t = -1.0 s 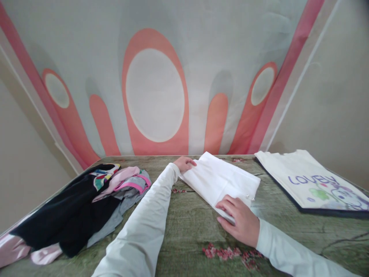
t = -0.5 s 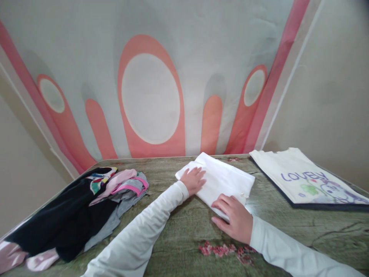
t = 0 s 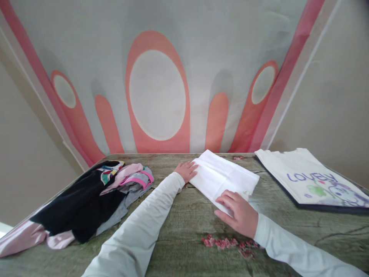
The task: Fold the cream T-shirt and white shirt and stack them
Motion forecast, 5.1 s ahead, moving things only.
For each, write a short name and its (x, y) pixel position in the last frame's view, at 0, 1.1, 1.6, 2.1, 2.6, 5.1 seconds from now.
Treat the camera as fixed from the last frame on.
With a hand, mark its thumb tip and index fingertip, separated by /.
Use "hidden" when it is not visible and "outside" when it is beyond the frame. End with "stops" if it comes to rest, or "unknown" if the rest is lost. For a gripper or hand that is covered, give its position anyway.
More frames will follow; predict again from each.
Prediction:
white buttoned shirt: (223, 179) (219, 179) (220, 178) (220, 180) (220, 188) (224, 193)
left hand: (197, 173)/(198, 166) (181, 176)/(186, 166) (182, 170)/(184, 166) (184, 173)/(183, 168) (206, 175)/(207, 169) outside/(252, 251)
right hand: (220, 211)/(218, 203) (218, 220)/(210, 198) (220, 223)/(211, 199) (214, 230)/(208, 201) (231, 188)/(225, 176) (218, 177)/(215, 166)

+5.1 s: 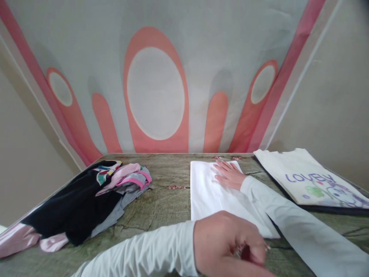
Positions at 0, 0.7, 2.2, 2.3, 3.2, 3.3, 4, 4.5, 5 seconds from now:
white buttoned shirt: (222, 194) (225, 197) (224, 197) (224, 197) (221, 195) (221, 194) (226, 194) (236, 185) (237, 186)
left hand: outside/(250, 254) (221, 249)/(222, 208) (203, 238)/(203, 204) (200, 237)/(201, 204) (197, 231)/(203, 221) (196, 229)/(201, 219) (194, 217)/(198, 211) (193, 192)/(197, 181) (193, 174)/(198, 165)
right hand: (216, 178)/(214, 166) (235, 191)/(229, 176) (244, 197)/(239, 185) (245, 199)/(240, 186) (258, 235)/(238, 220) (261, 237)/(239, 222) (217, 223)/(204, 212) (269, 200)/(247, 187) (275, 220)/(248, 200)

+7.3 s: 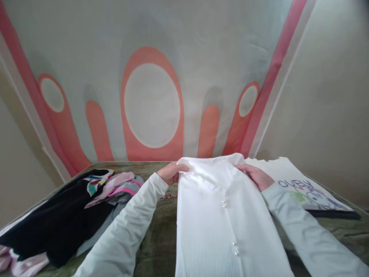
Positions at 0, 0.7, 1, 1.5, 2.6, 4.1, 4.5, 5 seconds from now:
white buttoned shirt: (226, 217) (218, 213) stops
left hand: (189, 170)/(191, 169) (186, 176)/(185, 168) (190, 179)/(191, 171) (198, 190)/(197, 177) (188, 191)/(184, 185) (187, 179)/(184, 175) (185, 181)/(184, 176) (187, 181)/(188, 176)
right hand: (236, 170)/(229, 170) (231, 176)/(231, 170) (236, 175)/(235, 170) (233, 182)/(232, 179) (234, 186)/(230, 177) (230, 180)/(232, 182) (232, 179)/(234, 180) (232, 179)/(234, 179)

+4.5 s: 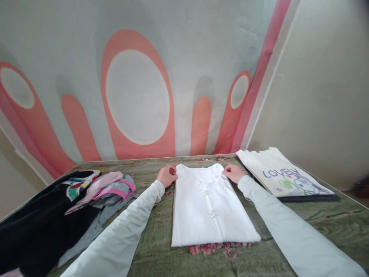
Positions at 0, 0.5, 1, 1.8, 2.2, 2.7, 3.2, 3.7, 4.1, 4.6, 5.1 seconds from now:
white buttoned shirt: (209, 206) (209, 207) (212, 205) (210, 198) (203, 180) (203, 181) (203, 186) (202, 188) (202, 187) stops
left hand: (177, 177)/(176, 172) (179, 178)/(180, 173) (218, 217)/(217, 197) (229, 246)/(229, 214) (214, 216)/(216, 191) (218, 223)/(222, 202) (187, 200)/(189, 186) (172, 202)/(169, 205) (170, 204)/(166, 206) (174, 180)/(171, 185) (175, 179)/(171, 183)
right hand: (224, 172)/(226, 173) (224, 172)/(226, 172) (227, 187)/(227, 177) (235, 199)/(235, 189) (229, 177)/(229, 174) (222, 177)/(222, 173) (223, 183)/(224, 176) (230, 192)/(228, 184) (230, 194)/(227, 188) (225, 176)/(224, 172) (219, 171)/(220, 166)

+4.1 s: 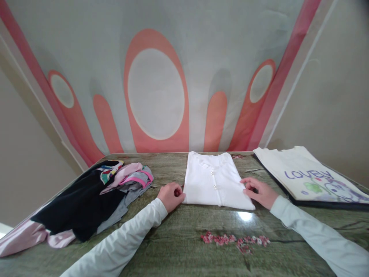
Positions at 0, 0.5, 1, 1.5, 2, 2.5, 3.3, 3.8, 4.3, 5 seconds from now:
left hand: (184, 194)/(180, 196) (187, 173)/(184, 178) (189, 172)/(184, 175) (188, 171)/(184, 173) (202, 187)/(201, 174) (206, 190)/(203, 177) (196, 164)/(194, 156) (196, 164)/(196, 155) (216, 199)/(216, 183) (218, 214)/(219, 192)
right hand: (245, 191)/(242, 184) (240, 172)/(239, 169) (233, 167)/(234, 162) (234, 166)/(235, 163) (222, 173)/(223, 164) (224, 175)/(223, 165) (223, 163)/(225, 155) (228, 162)/(228, 155) (239, 190)/(235, 176) (243, 199)/(238, 181)

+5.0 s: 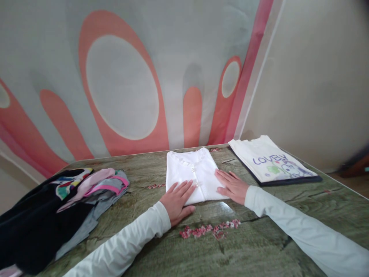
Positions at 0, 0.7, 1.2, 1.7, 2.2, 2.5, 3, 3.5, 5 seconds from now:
left hand: (196, 211)/(196, 189) (181, 228)/(181, 201) (171, 215)/(164, 208) (166, 212)/(163, 210) (165, 208)/(160, 205) (175, 213)/(175, 191) (171, 209)/(173, 190) (175, 183)/(177, 172) (171, 182)/(163, 174)
right hand: (219, 191)/(214, 175) (213, 216)/(203, 194) (219, 202)/(211, 197) (223, 198)/(214, 195) (233, 198)/(219, 193) (226, 191)/(216, 179) (216, 178)/(211, 168) (205, 162)/(206, 154) (223, 204)/(208, 196)

